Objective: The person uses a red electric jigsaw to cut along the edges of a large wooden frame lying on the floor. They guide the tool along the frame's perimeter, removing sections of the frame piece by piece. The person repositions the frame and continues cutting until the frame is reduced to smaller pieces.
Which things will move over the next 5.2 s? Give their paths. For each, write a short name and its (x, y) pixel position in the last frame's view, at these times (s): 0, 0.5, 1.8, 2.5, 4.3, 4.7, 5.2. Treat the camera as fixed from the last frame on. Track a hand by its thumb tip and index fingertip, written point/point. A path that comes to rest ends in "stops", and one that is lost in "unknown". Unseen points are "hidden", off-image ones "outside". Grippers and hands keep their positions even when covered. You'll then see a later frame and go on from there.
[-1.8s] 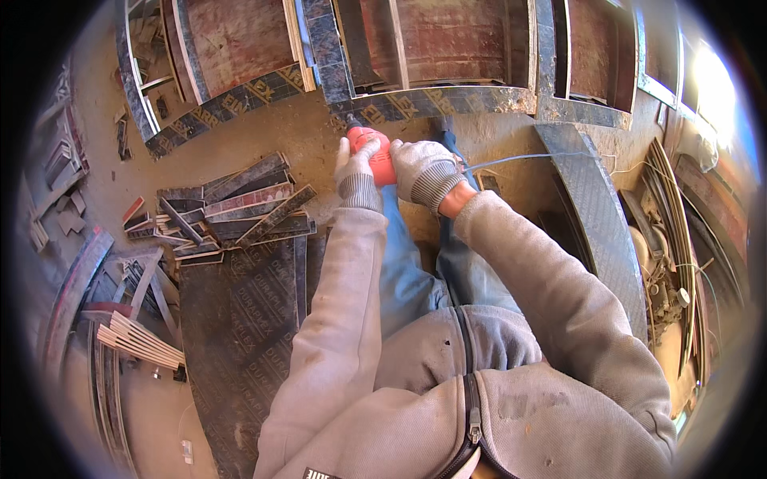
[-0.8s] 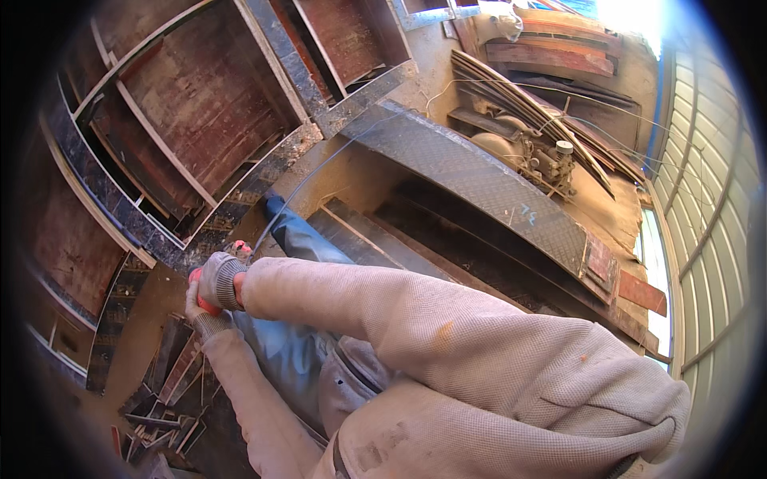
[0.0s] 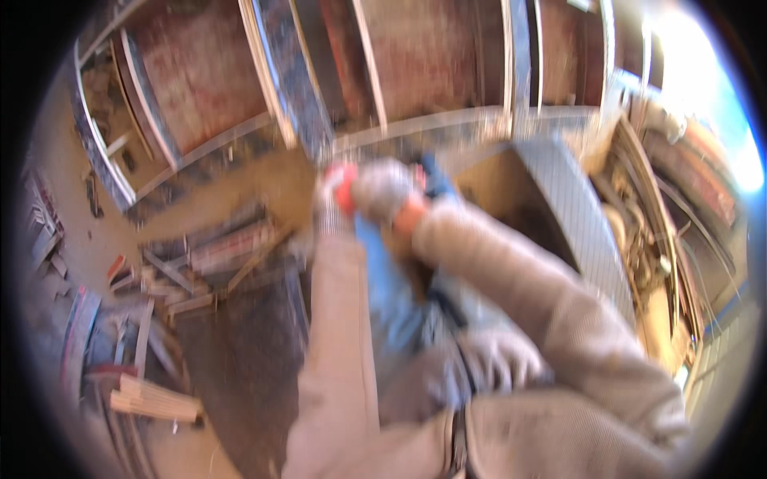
red electric drill: (346, 187) (396, 246) (598, 213) (612, 162) (581, 291) (531, 360) (419, 365)
black power cord: (517, 189) (517, 189) (629, 246) (608, 135) (608, 135) (598, 152) (616, 250)
yellow extension socket with white cable: hidden hidden (581, 163) (581, 163) (581, 163) (575, 143) (560, 99)
left hand: (338, 162)/(337, 153) (395, 247)/(361, 216) (615, 209)/(594, 188) (608, 163)/(608, 161) (590, 308)/(570, 270) (538, 379)/(513, 350) (417, 385)/(394, 349)
right hand: (373, 200)/(372, 194) (479, 272)/(468, 235) (681, 232)/(677, 227) (616, 248)/(624, 243) (600, 203)/(597, 197) (641, 188)/(635, 188) (745, 315)/(743, 316)

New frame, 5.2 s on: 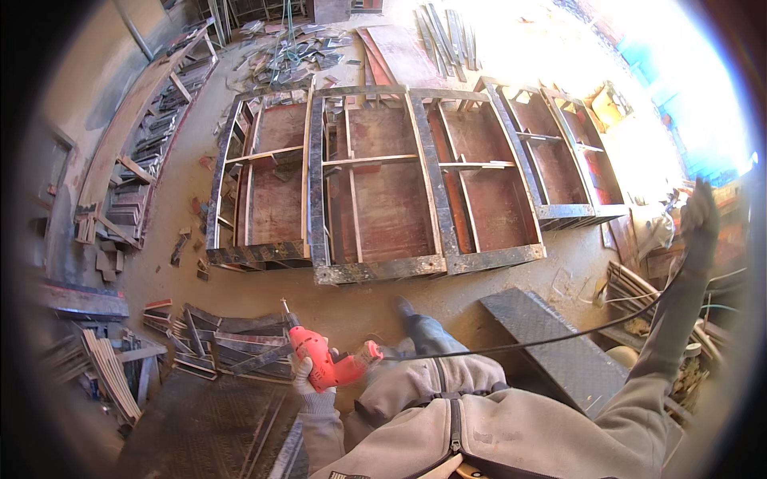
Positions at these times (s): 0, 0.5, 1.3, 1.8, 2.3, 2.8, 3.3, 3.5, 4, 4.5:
red electric drill: (316, 357) (262, 345) (277, 287) (299, 270) (300, 267) (291, 255) (297, 259) stops
black power cord: (575, 334) (473, 169) (393, 260) stops
yellow extension socket with white cable: (488, 241) (423, 188) hidden hidden hidden hidden (375, 153) stops
left hand: (304, 357)/(305, 340) (246, 347)/(257, 327) (276, 276)/(280, 275) (305, 265)/(299, 275) (305, 259)/(299, 271) (293, 255)/(299, 260) (302, 257)/(298, 264) (295, 261)/(290, 266) (294, 259)/(293, 267) (297, 256)/(303, 259)
right hand: (703, 186)/(699, 190) (551, 31)/(539, 31) (300, 288)/(305, 251) (306, 277)/(308, 256) (308, 274)/(311, 258) (292, 254)/(296, 251) (303, 258)/(307, 256) (292, 252)/(296, 252) (292, 254)/(295, 252) (298, 256)/(299, 257)

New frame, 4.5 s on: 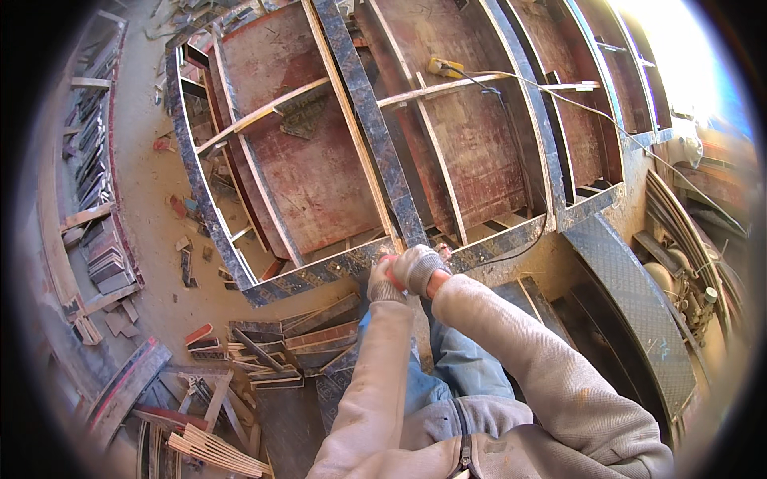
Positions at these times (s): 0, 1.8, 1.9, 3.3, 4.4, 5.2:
red electric drill: (394, 271) (392, 277) (393, 277) (265, 332) (257, 323) (258, 306)
left hand: (384, 258)/(391, 257) (387, 267)/(382, 261) (387, 267)/(382, 262) (261, 326)/(258, 323) (258, 311)/(266, 307) (259, 299)/(271, 297)
right hand: (406, 279)/(405, 277) (412, 286)/(412, 280) (412, 287)/(411, 281) (283, 347)/(274, 325) (254, 341)/(256, 339) (268, 323)/(272, 323)

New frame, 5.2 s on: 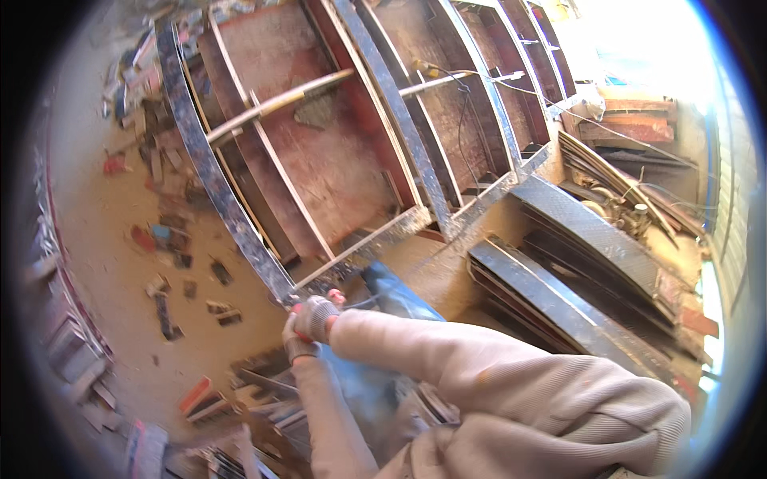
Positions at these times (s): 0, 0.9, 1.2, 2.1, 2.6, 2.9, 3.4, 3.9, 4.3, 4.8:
red electric drill: (300, 315) (264, 349) (179, 335) (129, 39) (133, 32) (138, 29) (139, 32) (146, 23) (143, 20) (150, 20)
left hand: (297, 308)/(305, 302) (264, 336)/(259, 322) (170, 320)/(175, 303) (134, 40)/(141, 42) (136, 33)/(141, 33) (139, 33)/(146, 31) (141, 35)/(147, 31) (154, 26)/(152, 37) (148, 25)/(150, 33) (159, 23)/(156, 35)
right hand: (323, 325)/(328, 324) (303, 372)/(298, 357) (210, 369)/(206, 353) (107, 53)/(124, 42) (115, 41)/(129, 35) (120, 36)/(133, 30) (121, 38)/(137, 34) (136, 17)/(140, 21) (140, 8)/(136, 20) (156, 0)/(150, 13)

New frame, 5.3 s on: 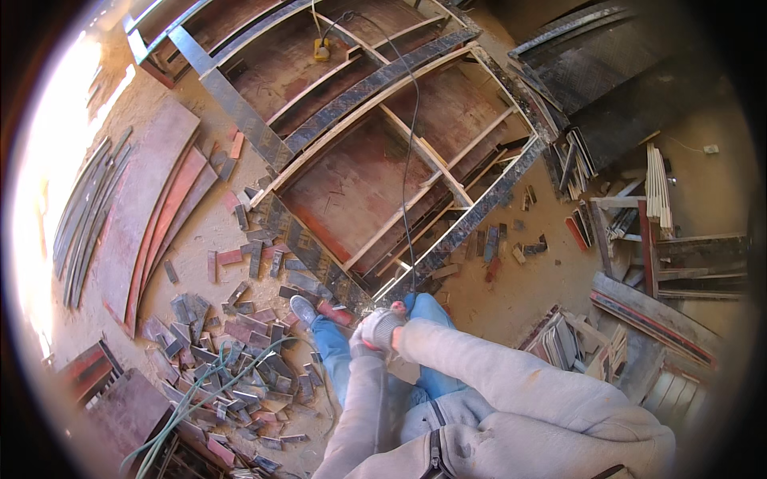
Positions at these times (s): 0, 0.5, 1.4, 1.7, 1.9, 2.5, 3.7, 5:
red electric drill: (373, 331) (395, 331) (286, 221) (282, 219) (277, 215) (267, 223) (257, 227) (261, 238)
left hand: (361, 322)/(373, 316) (392, 323)/(387, 316) (284, 212)/(273, 217) (280, 210)/(273, 222) (277, 209)/(269, 224) (267, 224)/(279, 222) (260, 222)/(256, 226) (256, 239)/(274, 255)
right hand: (369, 336)/(372, 333) (414, 343)/(411, 327) (308, 235)/(305, 213) (300, 225)/(298, 211) (293, 216)/(294, 206) (270, 213)/(276, 213) (272, 241)/(282, 228) (270, 249)/(280, 233)

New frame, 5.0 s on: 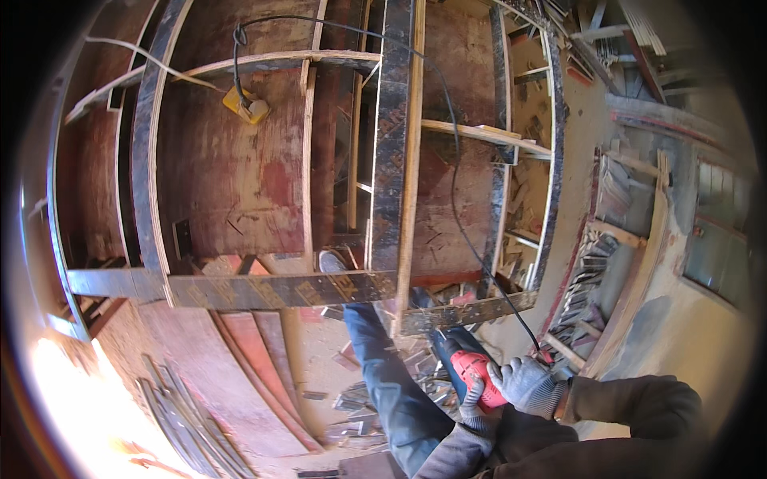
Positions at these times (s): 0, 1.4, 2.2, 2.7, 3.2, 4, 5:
red electric drill: (477, 376) (425, 303) (407, 314) (396, 315) (404, 319) (430, 321) (201, 306)
left hand: (477, 381)/(484, 367) (418, 294)/(406, 296) (402, 301)/(385, 300) (384, 298)/(390, 291) (393, 317)/(395, 303) (417, 309)/(404, 298) (185, 302)/(199, 306)
right hand: (512, 385)/(498, 365) (459, 303)/(450, 289) (435, 317)/(432, 305) (415, 320)/(404, 299) (411, 331)/(409, 315) (461, 337)/(446, 310) (219, 305)/(198, 282)

